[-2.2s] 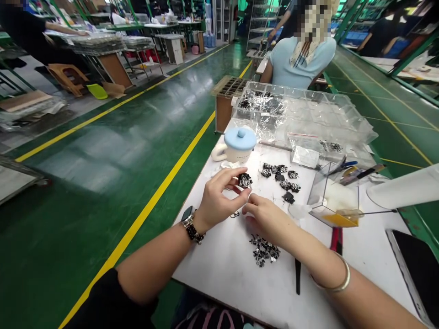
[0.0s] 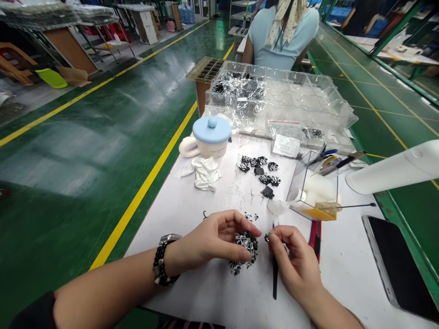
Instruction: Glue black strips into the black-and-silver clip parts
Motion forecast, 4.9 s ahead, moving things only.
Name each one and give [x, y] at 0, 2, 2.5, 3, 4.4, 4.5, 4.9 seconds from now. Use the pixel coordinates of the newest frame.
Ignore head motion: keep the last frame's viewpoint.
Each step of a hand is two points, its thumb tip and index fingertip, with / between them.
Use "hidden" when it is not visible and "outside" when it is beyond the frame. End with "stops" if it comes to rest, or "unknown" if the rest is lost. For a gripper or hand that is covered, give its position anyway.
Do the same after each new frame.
black-and-silver clip part: [247, 244] hidden hidden [253, 265] [256, 270] [256, 269] [258, 272]

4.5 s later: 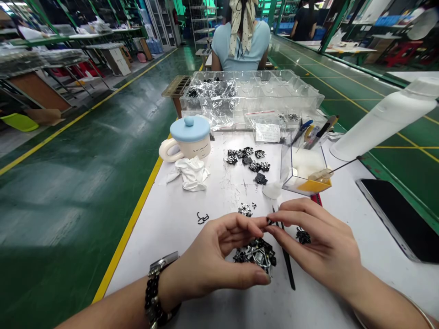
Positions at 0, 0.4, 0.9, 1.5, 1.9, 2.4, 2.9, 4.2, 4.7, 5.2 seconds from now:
black-and-silver clip part: [261, 256] [264, 260] [258, 248] [258, 245] [260, 245] [260, 246] [262, 247] stops
small black strip: [270, 221] [272, 222] [270, 243] [266, 240] hidden hidden hidden hidden hidden hidden
left hand: [265, 290]/[259, 240] [272, 290]/[261, 242] [264, 268]/[261, 233] [264, 266]/[259, 231] [263, 265]/[260, 232] [262, 264]/[261, 232] [263, 264]/[263, 232] [273, 269]/[269, 237] [272, 270]/[269, 237] [267, 269]/[267, 235]
right hand: [276, 224]/[272, 220] [279, 228]/[273, 221] [271, 246]/[269, 243] [274, 240]/[267, 244] [281, 251]/[274, 253] [278, 252]/[274, 254] [280, 252]/[276, 257] [286, 249]/[287, 268] [285, 253]/[287, 277] [284, 250]/[283, 266]

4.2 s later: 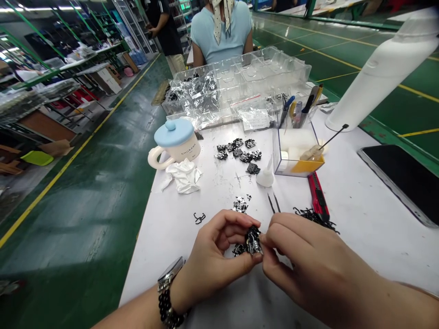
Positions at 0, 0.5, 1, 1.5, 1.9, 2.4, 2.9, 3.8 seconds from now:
black-and-silver clip part: [252, 241] [251, 241] [251, 239] [248, 239] [246, 241] [245, 238] [244, 235] [237, 222]
left hand: [262, 261]/[253, 229] [261, 262]/[255, 229] [257, 261]/[252, 227] [257, 264]/[247, 227] [258, 266]/[242, 228] [254, 264]/[241, 227] [253, 259]/[238, 226] [246, 237]/[241, 208]
right hand: [270, 239]/[274, 258] [270, 243]/[275, 267] [268, 240]/[269, 256] [262, 239]/[265, 253] [249, 236]/[251, 238] [248, 235]/[250, 237] [246, 233]/[248, 234] [261, 248]/[242, 235]

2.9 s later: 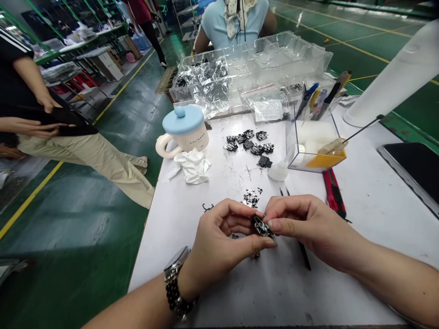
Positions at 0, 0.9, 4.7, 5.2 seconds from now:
black-and-silver clip part: [262, 227] [256, 214] [255, 219] [252, 216]
thin black-tipped glue applicator stick: [364, 129] [364, 129] hidden outside
left hand: [271, 251]/[256, 218] [265, 229]/[261, 199] [250, 222]/[253, 193] [246, 220]/[248, 189]
right hand: [266, 226]/[268, 226] [283, 241]/[265, 227] unknown

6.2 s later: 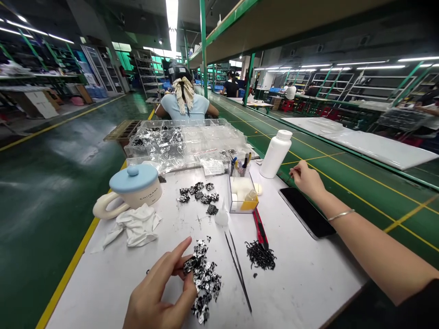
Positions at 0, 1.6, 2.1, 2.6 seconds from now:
thin black-tipped glue applicator stick: [291, 176] [290, 173] [296, 170] [307, 157]
right hand: [288, 170]/[291, 167] [288, 169]/[290, 165] [294, 161]/[296, 159] [309, 147]/[313, 144]

